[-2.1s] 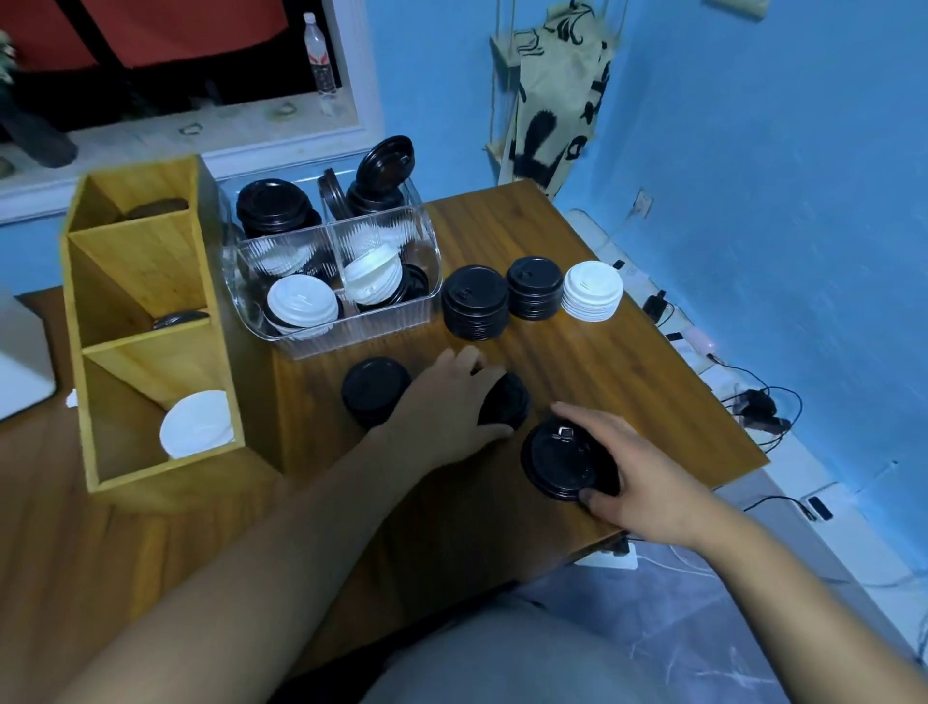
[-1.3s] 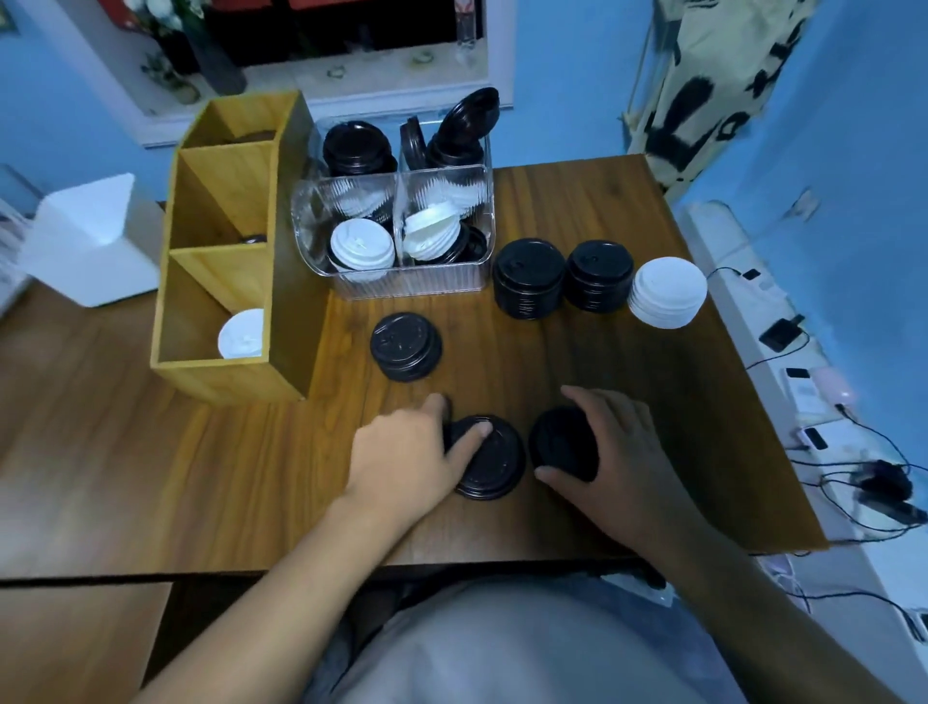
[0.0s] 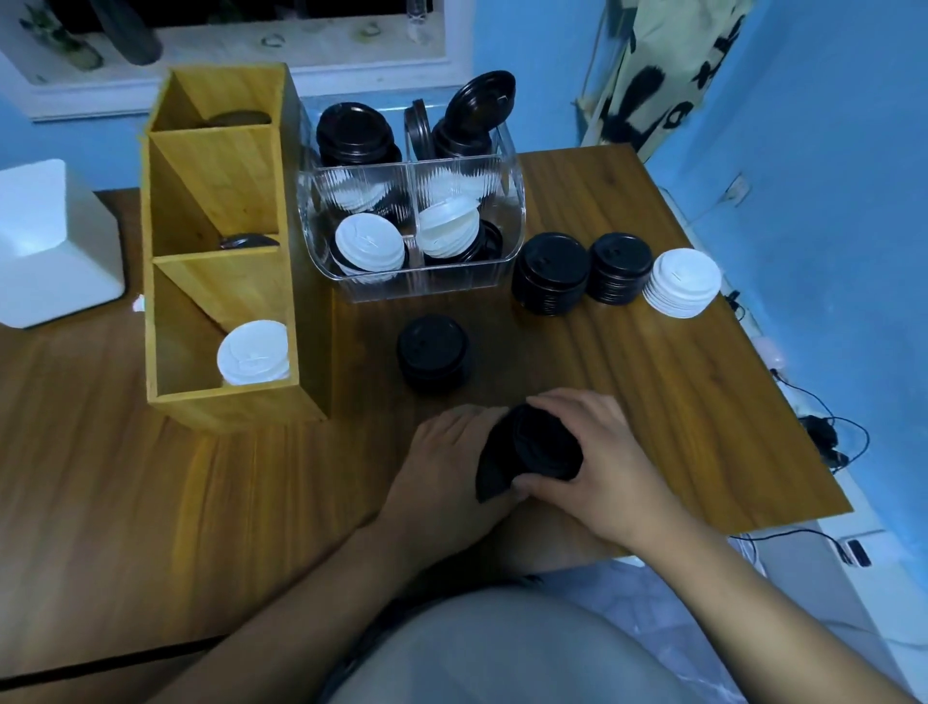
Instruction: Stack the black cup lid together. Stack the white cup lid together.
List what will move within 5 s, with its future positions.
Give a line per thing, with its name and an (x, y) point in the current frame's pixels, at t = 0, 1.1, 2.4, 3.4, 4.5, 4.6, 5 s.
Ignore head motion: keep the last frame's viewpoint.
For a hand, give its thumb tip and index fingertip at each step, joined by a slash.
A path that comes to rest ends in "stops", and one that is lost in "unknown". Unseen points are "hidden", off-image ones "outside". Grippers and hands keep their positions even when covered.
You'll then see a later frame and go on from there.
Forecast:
large black cup lid: (542, 443) (476, 451) (425, 421) (514, 461) stops
white cup lid: (448, 222) (448, 222) (507, 306) (468, 394) stops
white cup lid: hidden (444, 232) (444, 232) (444, 232) (546, 305) (563, 330) (554, 349)
left hand: (531, 483)/(506, 414) (480, 484)/(477, 398) (445, 461)/(426, 381) (479, 437)/(443, 375) (477, 422)/(443, 369) stops
right hand: (516, 485)/(530, 401) (489, 493)/(484, 416) (485, 337)/(510, 281) (491, 393)/(484, 376) (581, 282)/(577, 280) (589, 314)/(587, 315) (555, 407)/(550, 397)

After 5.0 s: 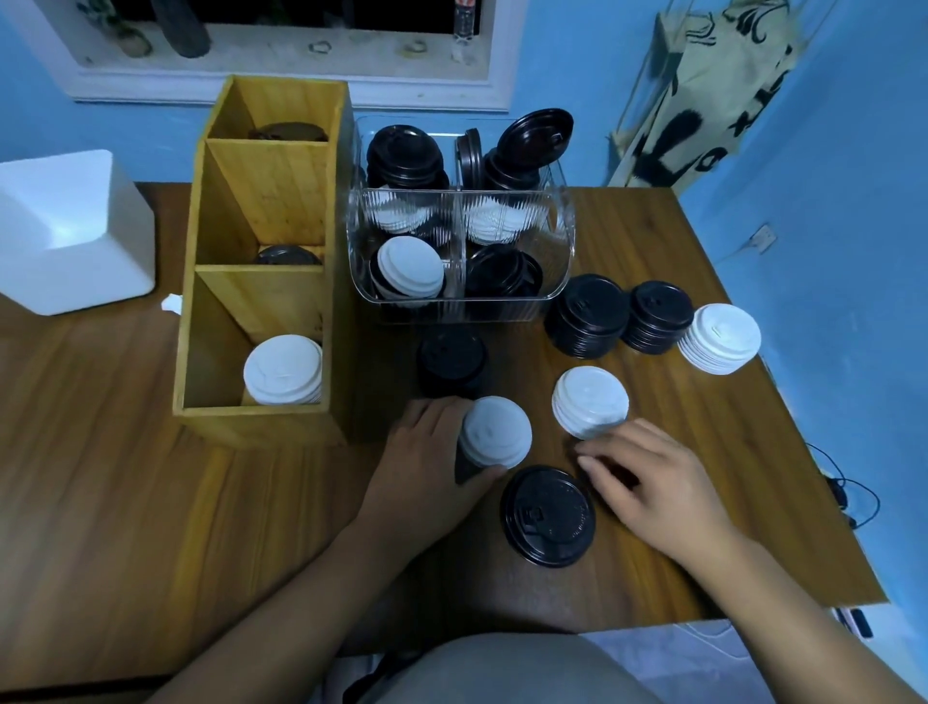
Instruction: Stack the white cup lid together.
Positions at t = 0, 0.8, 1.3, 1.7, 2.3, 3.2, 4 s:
white cup lid: (590, 401) (590, 401) (590, 401) (585, 404) (577, 429) (503, 433) (468, 444)
left hand: (505, 464)/(472, 405) (504, 469)/(473, 400) (501, 472)/(477, 403) (511, 469)/(471, 406) (514, 469)/(474, 404) (512, 478)/(477, 406) (480, 477)/(451, 402)
right hand: (586, 459)/(580, 447) (498, 462)/(493, 402) (490, 463)/(484, 431) (581, 443)/(579, 373) (587, 465)/(552, 391) (482, 462)/(490, 389) (444, 352)/(446, 326)

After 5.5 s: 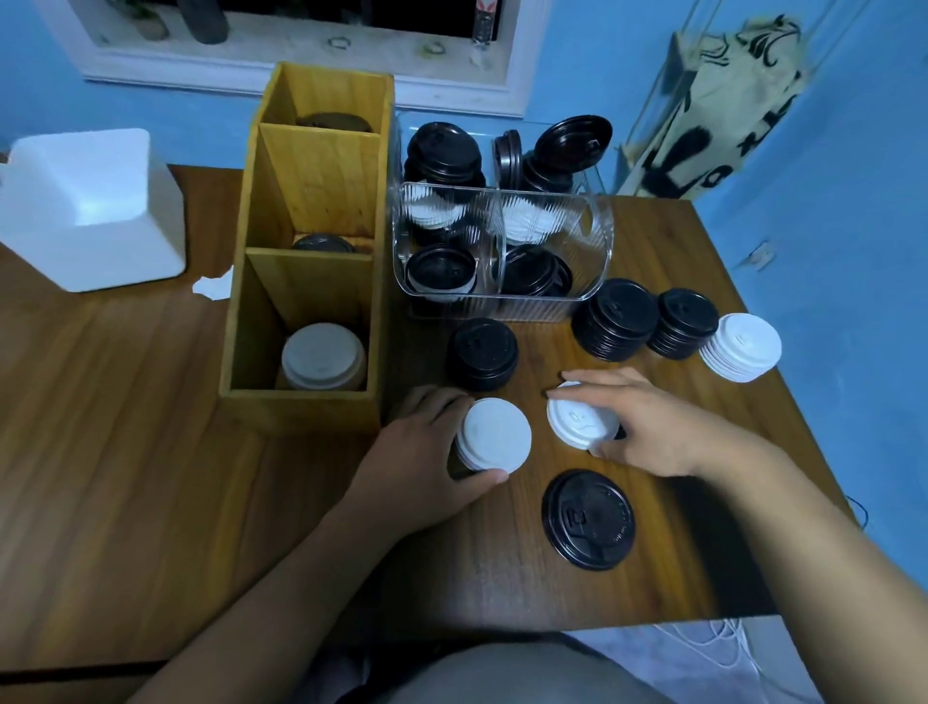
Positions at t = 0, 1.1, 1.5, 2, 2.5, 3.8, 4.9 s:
white cup lid: (581, 415) (488, 433) (489, 431) (489, 432) (489, 432) (502, 440) (501, 438)
small black cup lid: (441, 269) (441, 269) (441, 269) (420, 267) hidden (564, 400) (585, 416)
white cup lid: hidden hidden hidden hidden (420, 250) (590, 402) (653, 442)
left hand: (504, 471)/(474, 393) (505, 481)/(473, 396) (506, 474)/(476, 387) (504, 471)/(472, 384) (503, 471)/(472, 384) (516, 485)/(482, 401) (515, 485)/(481, 402)
right hand: (589, 449)/(549, 388) (478, 471)/(468, 400) (462, 317)/(464, 307) (449, 272)/(447, 273) (442, 241)/(450, 256) (578, 433)/(567, 359) (642, 488)/(636, 402)

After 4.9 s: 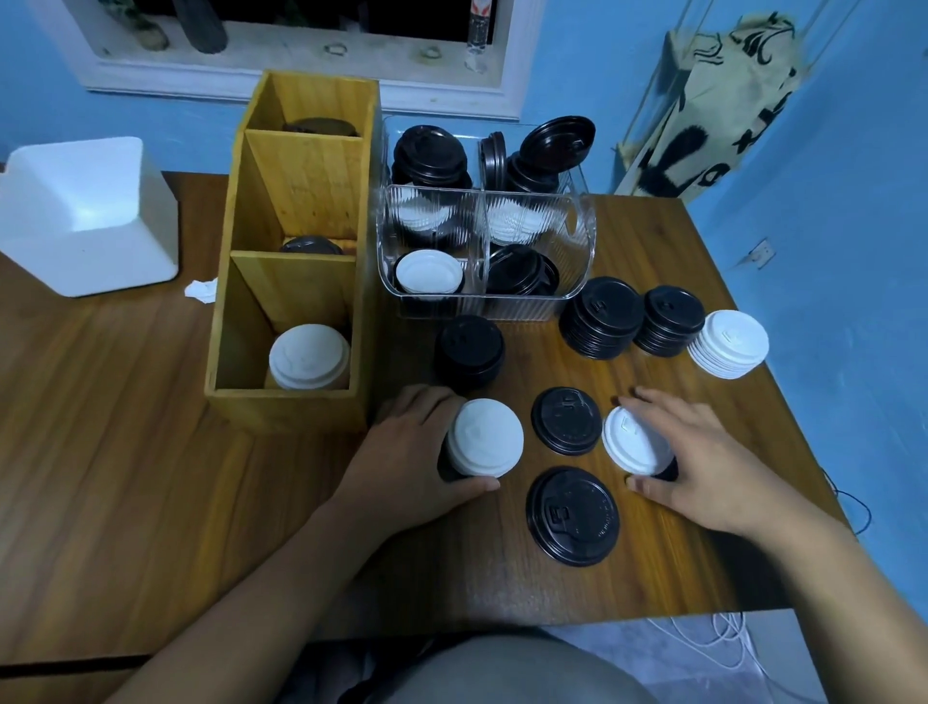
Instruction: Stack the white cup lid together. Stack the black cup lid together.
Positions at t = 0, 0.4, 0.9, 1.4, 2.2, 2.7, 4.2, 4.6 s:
small black cup lid: (566, 420) (566, 420) (566, 420) (566, 420) (622, 426) (533, 351) (475, 346) (475, 349)
white cup lid: (637, 438) (555, 430) (487, 435) (486, 435) (547, 414) stops
white cup lid: (429, 271) (429, 271) (429, 271) (429, 271) (429, 271) (429, 271) hidden (454, 241)
left hand: (498, 482)/(466, 400) (497, 484)/(467, 401) (496, 486)/(467, 406) (497, 480)/(466, 400) (573, 456)/(511, 397) (488, 388)/(433, 319) (493, 383)/(452, 318) (493, 385)/(454, 321)
right hand: (626, 484)/(621, 399) (554, 479)/(539, 386) (478, 464)/(461, 397) (519, 422)/(510, 381) (602, 454)/(602, 389) (526, 384)/(524, 317) (415, 282)/(421, 273) (463, 226)/(464, 244)

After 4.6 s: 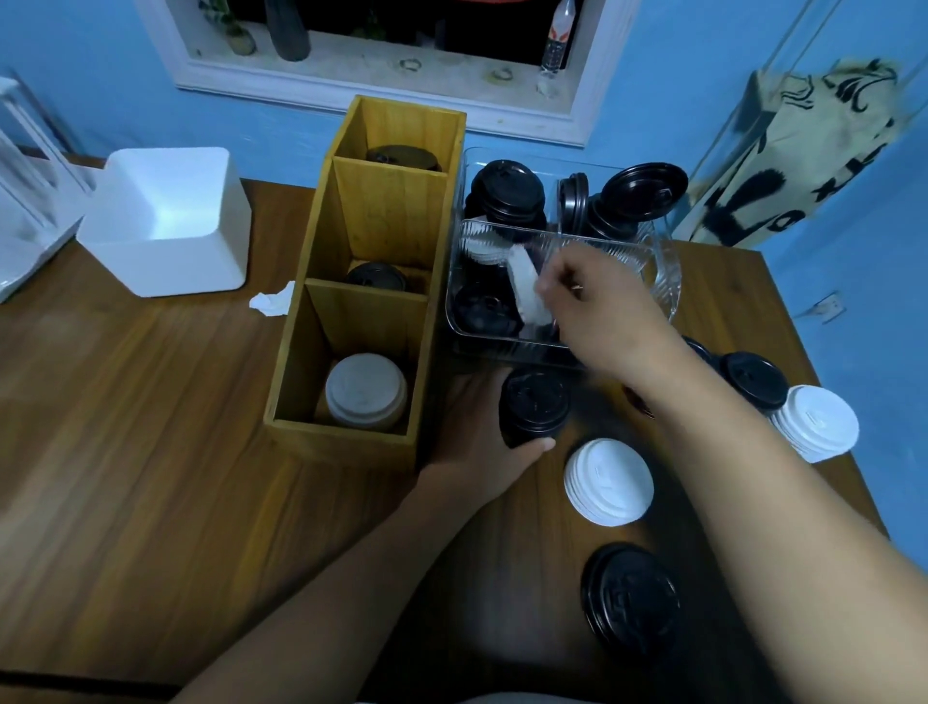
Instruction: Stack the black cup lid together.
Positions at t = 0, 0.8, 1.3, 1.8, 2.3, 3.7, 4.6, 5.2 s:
white cup lid: (528, 286) (707, 507) (697, 522) (696, 492) (612, 475) (612, 469) stops
large black cup lid: (590, 321) (590, 321) (590, 321) (590, 321) (590, 321) (589, 302) (717, 546) (641, 603)
left hand: (549, 440)/(515, 365) (555, 462)/(551, 408) (615, 535)/(599, 425) (615, 521)/(597, 433) (613, 523)/(585, 417) (618, 507)/(597, 421) (629, 670)/(612, 539) (621, 658)/(611, 558)
right hand: (545, 277)/(543, 296) (771, 529)/(762, 523) (678, 552)/(685, 466) (683, 515)/(699, 447) (591, 501)/(601, 431) (575, 329)/(586, 279) (697, 581)/(727, 508) (644, 658)/(624, 581)

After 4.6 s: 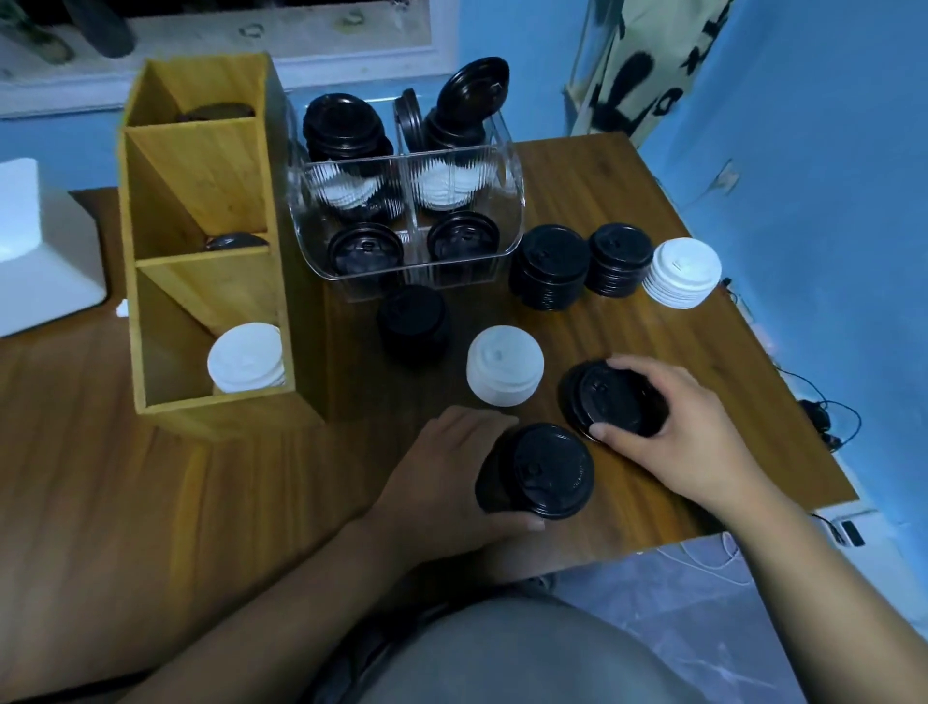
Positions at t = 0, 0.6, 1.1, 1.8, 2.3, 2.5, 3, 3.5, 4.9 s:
large black cup lid: (606, 399) (550, 468) (488, 467) (413, 422) (412, 422) (415, 422) (419, 422) (418, 423) hidden
large black cup lid: (463, 238) (463, 238) (463, 238) (446, 235) (441, 226) (498, 258) (529, 457) (519, 478) (410, 425)
left hand: (543, 523)/(515, 422) (539, 517)/(520, 440) (492, 516)/(474, 425) (431, 462)/(404, 368) (430, 461)/(403, 367) (431, 462)/(404, 368) (434, 465)/(406, 373) (435, 467)/(405, 376) (436, 474)/(396, 363)
right hand: (592, 433)/(606, 363) (559, 511)/(529, 453) (492, 509)/(467, 443) (438, 247)/(451, 245) (453, 205)/(458, 219) (548, 258)/(533, 268) (578, 436)/(563, 454) (521, 520)/(485, 434) (387, 463)/(401, 381)

